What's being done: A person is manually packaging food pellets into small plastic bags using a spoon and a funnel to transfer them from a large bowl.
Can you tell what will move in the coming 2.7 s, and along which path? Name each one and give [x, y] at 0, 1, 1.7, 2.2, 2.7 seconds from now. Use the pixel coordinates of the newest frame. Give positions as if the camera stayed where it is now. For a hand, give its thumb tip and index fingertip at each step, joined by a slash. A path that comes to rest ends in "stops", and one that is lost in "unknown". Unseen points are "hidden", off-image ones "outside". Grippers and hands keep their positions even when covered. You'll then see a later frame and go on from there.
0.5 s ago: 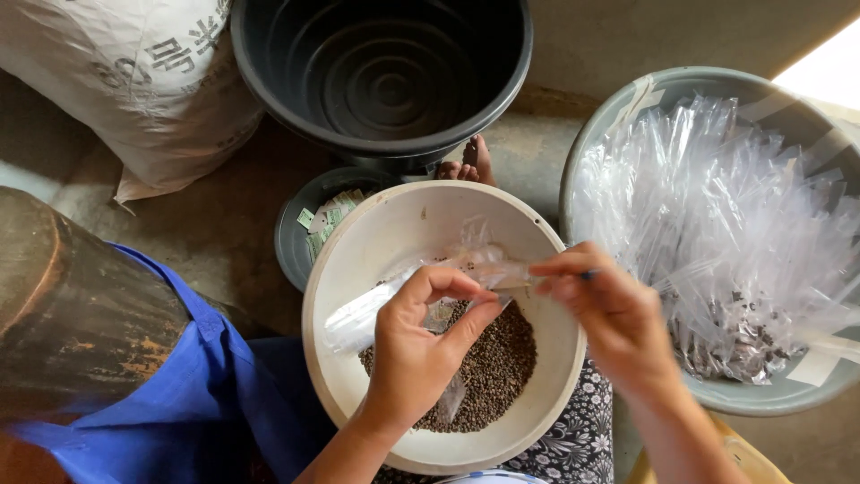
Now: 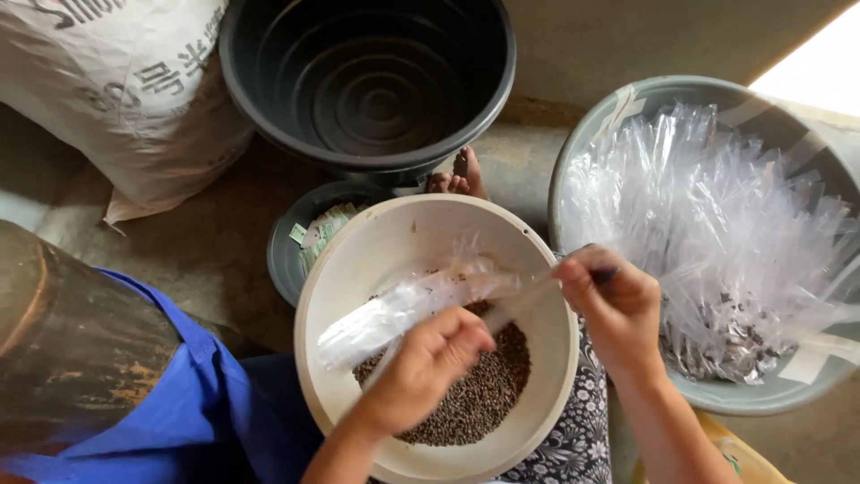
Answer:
small clear plastic bag with pellets: [494, 317] [471, 346] [485, 260] [662, 226] hidden
small blue-handled spoon: [599, 276] [525, 334] [603, 348] [641, 230] hidden
left hand: [486, 339]/[491, 352] [475, 346]/[473, 338] [455, 222]/[453, 226] [405, 215]/[397, 207] [388, 228]/[385, 225]
right hand: [558, 281]/[552, 290] [499, 341]/[498, 354] [585, 343]/[582, 342] [638, 234]/[661, 220] [611, 230]/[619, 239]

